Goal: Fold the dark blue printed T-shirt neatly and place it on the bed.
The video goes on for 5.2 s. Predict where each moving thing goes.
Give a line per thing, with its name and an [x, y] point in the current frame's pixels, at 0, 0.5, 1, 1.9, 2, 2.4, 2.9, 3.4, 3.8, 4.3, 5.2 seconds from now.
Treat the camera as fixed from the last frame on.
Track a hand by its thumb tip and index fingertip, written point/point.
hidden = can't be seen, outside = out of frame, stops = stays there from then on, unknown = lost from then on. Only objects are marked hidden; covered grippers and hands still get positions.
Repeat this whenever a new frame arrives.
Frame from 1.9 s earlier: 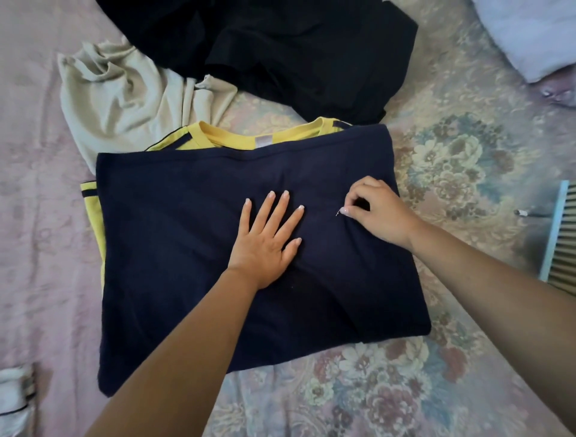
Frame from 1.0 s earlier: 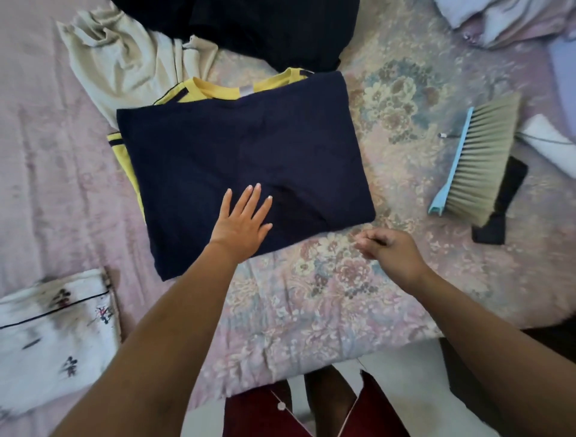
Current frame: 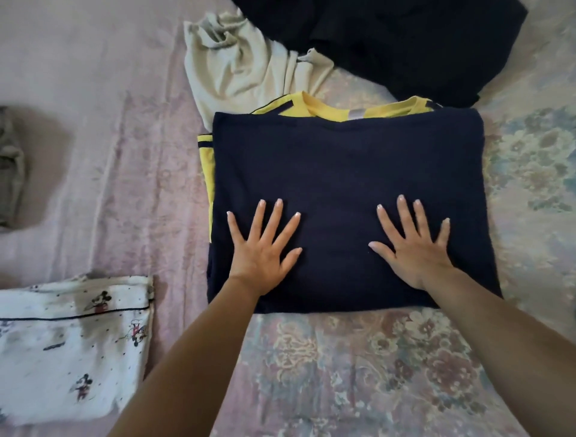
dark blue T-shirt with yellow trim: [351, 207] [351, 207] [355, 205] [421, 200] [430, 201] [430, 201] [430, 201] [428, 207] [412, 279] [408, 296] [408, 226]
left hand: [298, 248]/[292, 211] [237, 189]/[232, 172] [236, 148]/[235, 137] [510, 145]/[475, 113] [502, 148]/[485, 112] [406, 242]/[413, 208] [407, 285]/[408, 242] [369, 305]/[393, 272] [336, 384]/[369, 346] [330, 375]/[365, 336] [342, 190]/[337, 207]
right hand: [370, 238]/[380, 202] [218, 312]/[237, 255] [233, 266]/[233, 254] [521, 279]/[493, 280] [519, 268]/[508, 253] [437, 264]/[442, 231] [435, 309]/[429, 247] [483, 300]/[442, 260] [464, 379]/[431, 343] [469, 366]/[421, 349] [482, 200]/[467, 215]

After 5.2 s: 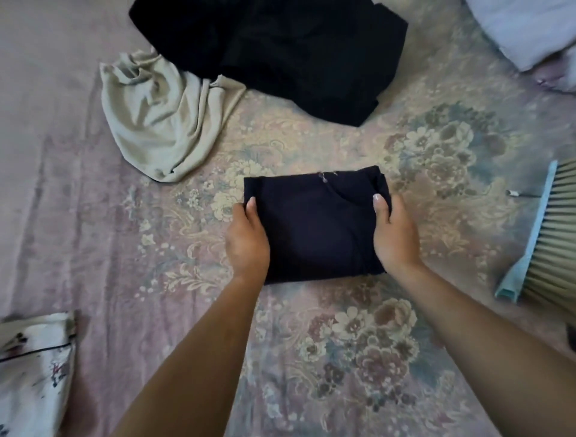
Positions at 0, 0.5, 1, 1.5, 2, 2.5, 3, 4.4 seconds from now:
left hand: [250, 201]/[253, 218] [249, 202]/[241, 203] [314, 218]/[300, 192] [313, 218]/[298, 193] [312, 216]/[299, 189] [302, 211]/[291, 190] [246, 182]/[244, 193] [245, 269]/[247, 273]
right hand: [379, 195]/[376, 210] [337, 186]/[339, 179] [321, 181]/[323, 182] [445, 193]/[473, 166] [353, 184]/[361, 193] [376, 172]/[371, 195] [369, 168]/[371, 177] [396, 261]/[392, 268]

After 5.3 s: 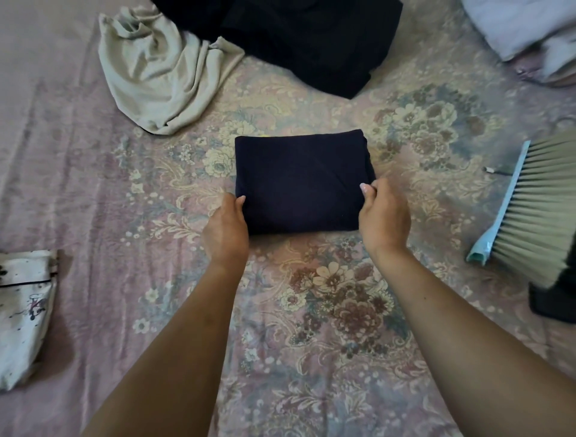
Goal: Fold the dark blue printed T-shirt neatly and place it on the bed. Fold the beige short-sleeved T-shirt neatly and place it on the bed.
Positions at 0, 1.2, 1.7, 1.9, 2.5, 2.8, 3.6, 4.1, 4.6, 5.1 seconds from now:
dark blue T-shirt with yellow trim: [304, 184] [308, 197] [308, 197] [308, 197] [276, 177] [56, 124] [3, 191] stops
beige short-sleeved T-shirt: [165, 70] [165, 70] [165, 70] [165, 70] [165, 70] [165, 70] [165, 70] [165, 70] [187, 130] [217, 229]
left hand: [235, 196]/[231, 206] [292, 178]/[290, 152] [287, 176]/[283, 150] [298, 214]/[296, 177] [217, 194]/[247, 176] outside [139, 132]/[136, 113] [160, 156]/[150, 128] [174, 203]/[189, 201] [223, 367]/[220, 376]
right hand: [368, 182]/[370, 194] [298, 172]/[304, 145] [295, 170]/[305, 143] [301, 197]/[311, 168] [330, 273]/[291, 208] [82, 173]/[57, 150] [180, 144]/[174, 119] [195, 114]/[177, 100] [235, 218]/[235, 232] [296, 298]/[273, 293]

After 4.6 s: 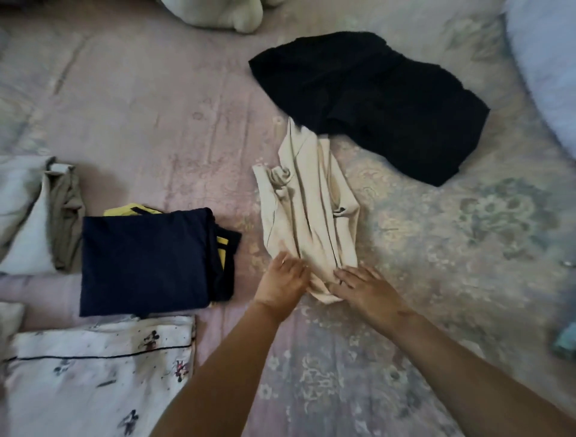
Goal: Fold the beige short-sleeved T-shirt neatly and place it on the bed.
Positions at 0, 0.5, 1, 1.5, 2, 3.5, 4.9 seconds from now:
beige short-sleeved T-shirt: [308, 216] [339, 314] [338, 312] [345, 314] [352, 316] [376, 301] hidden
left hand: [297, 283]/[299, 276] outside [346, 343]/[344, 303] [313, 357]/[295, 316] [305, 368]/[290, 337] [326, 284]/[314, 278] unknown
right hand: [354, 304]/[344, 311] [414, 389]/[382, 375] [382, 290]/[388, 270] [456, 278]/[447, 274] [448, 289]/[446, 276] [433, 225]/[432, 227] unknown

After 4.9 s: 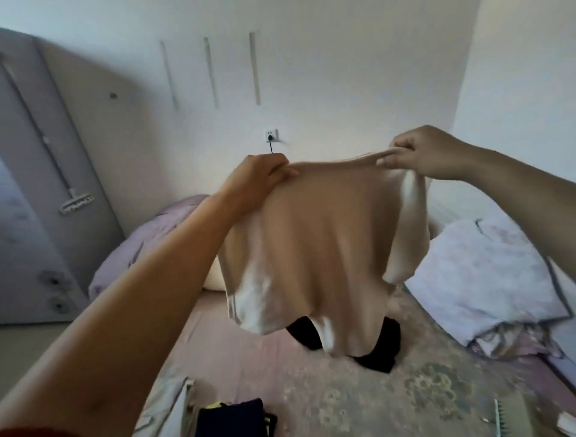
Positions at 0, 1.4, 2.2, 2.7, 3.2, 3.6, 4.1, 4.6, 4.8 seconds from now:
beige short-sleeved T-shirt: [324, 248] [364, 244] [316, 264] [348, 240] [334, 263] [338, 254] [341, 268] [345, 306] [341, 312]
left hand: [292, 165]/[281, 176] [329, 186]/[323, 199] [318, 118]/[317, 129] [266, 146]/[265, 159] [282, 147]/[292, 133] [278, 133]/[272, 139] [293, 167]/[291, 166] [301, 244]/[301, 250] [305, 268]/[300, 270]
right hand: [375, 162]/[402, 166] [355, 98]/[352, 98] [365, 202]/[387, 217] [397, 142]/[404, 142] [419, 150]/[416, 149] [431, 122]/[434, 127] [433, 201]/[427, 195] [394, 244]/[403, 253] [385, 257]/[389, 264]

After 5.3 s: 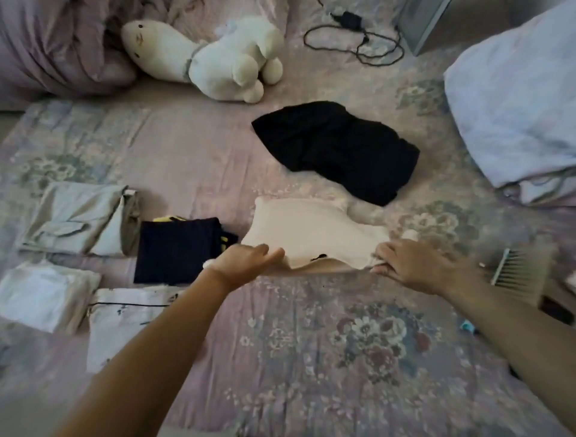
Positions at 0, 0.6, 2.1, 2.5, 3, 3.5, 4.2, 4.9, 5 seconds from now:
beige short-sleeved T-shirt: [311, 236] [311, 299] [310, 303] [307, 305] [307, 305] [307, 306] [305, 265] [302, 260] [302, 260]
left hand: [245, 276]/[268, 257] [276, 396]/[285, 376] [234, 368]/[228, 351] [273, 391]/[286, 361] [262, 392]/[280, 371] [260, 382]/[269, 371] [248, 240]/[242, 245] [294, 273]/[292, 253] [293, 280]/[292, 258]
right hand: [370, 269]/[382, 260] [376, 394]/[363, 375] [340, 367]/[338, 337] [340, 400]/[331, 356] [361, 390]/[346, 360] [381, 386]/[364, 364] [345, 226]/[352, 226] [312, 263]/[316, 243] [314, 270]/[316, 249]

